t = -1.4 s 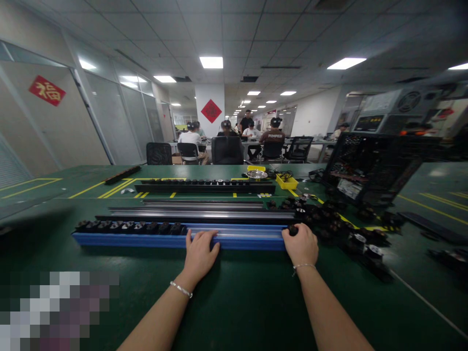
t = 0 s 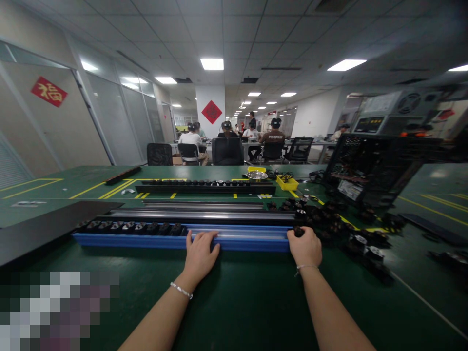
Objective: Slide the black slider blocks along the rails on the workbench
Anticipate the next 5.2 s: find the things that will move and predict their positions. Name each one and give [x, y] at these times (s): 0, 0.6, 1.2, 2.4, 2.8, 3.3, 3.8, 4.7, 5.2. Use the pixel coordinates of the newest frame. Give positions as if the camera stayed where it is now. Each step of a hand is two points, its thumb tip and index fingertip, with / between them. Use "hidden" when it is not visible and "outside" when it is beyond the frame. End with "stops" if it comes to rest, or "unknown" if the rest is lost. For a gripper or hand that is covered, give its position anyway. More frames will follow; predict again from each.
black slider block: [298, 232] [299, 232] [300, 232] [307, 232] [311, 233] [325, 236] [330, 241] [336, 246] [337, 247]
right hand: [293, 231]/[299, 230] [293, 231]/[299, 230] [294, 230]/[301, 230] [301, 231]/[308, 230] [304, 231]/[311, 230] [317, 233]/[324, 234] [320, 239]/[328, 237] [327, 246]/[335, 244] [330, 246]/[338, 243]

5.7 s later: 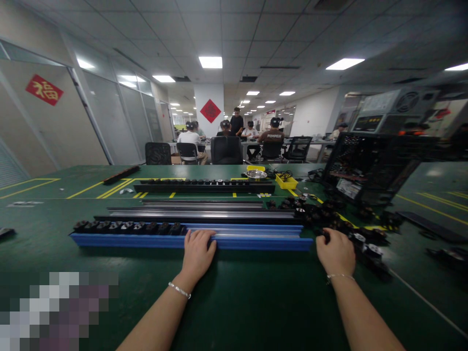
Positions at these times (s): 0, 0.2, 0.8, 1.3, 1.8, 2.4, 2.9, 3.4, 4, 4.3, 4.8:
left hand: [213, 240]/[216, 235] [196, 231]/[194, 224] [181, 229]/[176, 220] [180, 229]/[175, 221] [181, 230]/[176, 221] [182, 230]/[181, 224] [182, 230]/[182, 224] [183, 230]/[184, 224] [183, 230]/[185, 224] stops
right hand: [322, 236]/[323, 229] [286, 235]/[283, 225] [274, 243]/[274, 239] stops

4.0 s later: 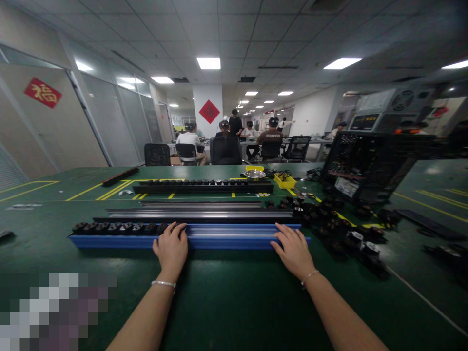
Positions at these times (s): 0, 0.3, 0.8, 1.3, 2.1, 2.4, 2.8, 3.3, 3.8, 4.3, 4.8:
black slider block: [181, 232] [181, 232] [181, 232] [186, 231] [192, 230] [192, 229] [195, 229] [198, 230] [201, 229] [204, 229] [207, 229]
left hand: [182, 231]/[184, 225] [182, 230]/[185, 225] [182, 231]/[187, 226] [187, 230]/[191, 225] [192, 231]/[189, 222] [193, 231]/[188, 226] [196, 232]/[191, 227] [197, 231]/[193, 226] [199, 233]/[198, 227] [201, 234]/[200, 228] [203, 235]/[202, 229]

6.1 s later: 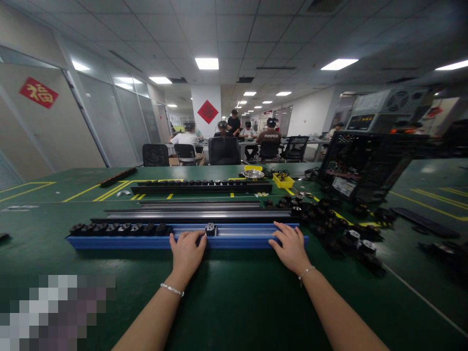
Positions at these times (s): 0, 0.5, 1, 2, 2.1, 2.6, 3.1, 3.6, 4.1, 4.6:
black slider block: [211, 229] [213, 231] [214, 231] [220, 231] [221, 231] [224, 231] [227, 231] [228, 230] stops
left hand: [205, 236]/[206, 235] [206, 237]/[208, 236] [207, 238]/[210, 236] [213, 241]/[216, 236] [214, 241]/[217, 236] [216, 244]/[219, 236] stops
right hand: [270, 239]/[272, 240] [269, 240]/[273, 242] [270, 241]/[273, 241] [256, 240]/[255, 230] [252, 239]/[250, 229] [229, 229]/[229, 221] [223, 232]/[226, 224] [226, 231]/[227, 225] stops

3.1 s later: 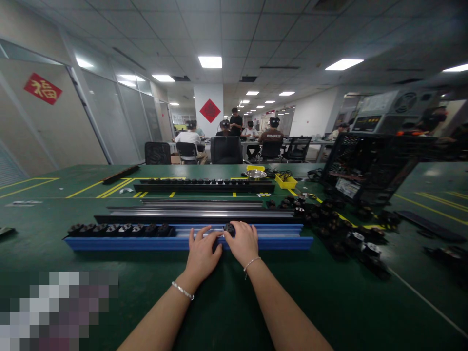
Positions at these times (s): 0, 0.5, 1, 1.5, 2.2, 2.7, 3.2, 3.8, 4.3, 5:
black slider block: [230, 230] [231, 230] [232, 230] [234, 230] [237, 230] [239, 230] [243, 228] [247, 229] [249, 228] [255, 228]
right hand: [226, 231]/[229, 224] [229, 230]/[230, 225] [231, 230]/[231, 225] [232, 230]/[233, 225] [235, 230]/[236, 226] [238, 230]/[238, 227] [242, 230]/[242, 227] [246, 231]/[247, 226] [248, 231]/[250, 225] [255, 231]/[256, 224]

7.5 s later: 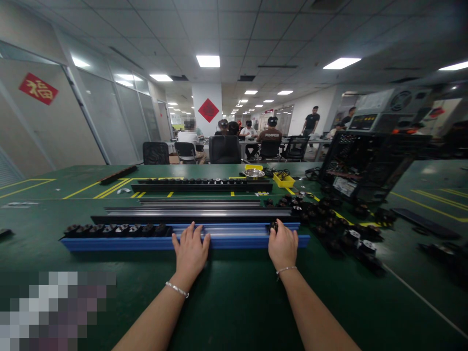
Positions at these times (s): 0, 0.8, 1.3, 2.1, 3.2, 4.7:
black slider block: [273, 227] [281, 227] [286, 227] [294, 227] [299, 227] [314, 228]
right hand: [274, 230]/[277, 221] [282, 230]/[284, 221] [286, 230]/[288, 224] [292, 229]/[295, 223] [297, 229]/[300, 223] [312, 229]/[315, 222]

